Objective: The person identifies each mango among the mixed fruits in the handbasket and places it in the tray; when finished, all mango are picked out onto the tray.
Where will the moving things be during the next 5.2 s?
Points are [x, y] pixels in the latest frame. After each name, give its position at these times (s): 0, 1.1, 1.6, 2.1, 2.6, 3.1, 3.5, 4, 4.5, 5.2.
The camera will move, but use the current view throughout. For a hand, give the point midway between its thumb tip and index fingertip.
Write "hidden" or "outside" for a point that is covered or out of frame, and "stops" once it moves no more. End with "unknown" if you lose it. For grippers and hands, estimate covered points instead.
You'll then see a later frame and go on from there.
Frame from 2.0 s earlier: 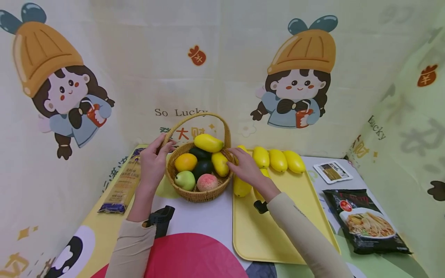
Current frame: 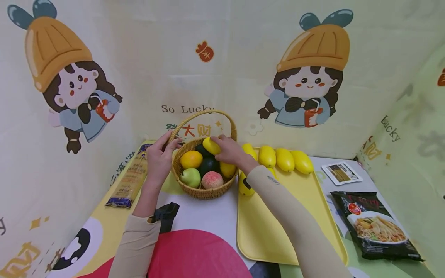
yellow mango: [213, 146] [233, 157] [254, 165] [276, 170] [291, 175] [290, 185] stops
right hand: [212, 147] [235, 161] [256, 168] [278, 172] [293, 176] [291, 184] [287, 182] [285, 179] [270, 171] [231, 163]

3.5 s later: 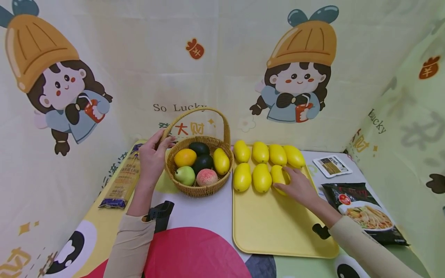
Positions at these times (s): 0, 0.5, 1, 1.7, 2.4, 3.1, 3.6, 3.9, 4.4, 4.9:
right hand: [280, 177] [278, 174] [263, 167] [225, 160] [214, 165] [211, 165] [211, 164] [214, 162] [215, 160] [217, 154]

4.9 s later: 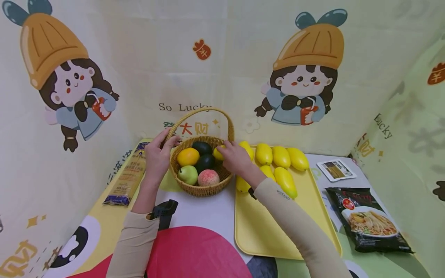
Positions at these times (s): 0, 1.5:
yellow mango: [222, 154] [292, 163]
right hand: [221, 155] [297, 167]

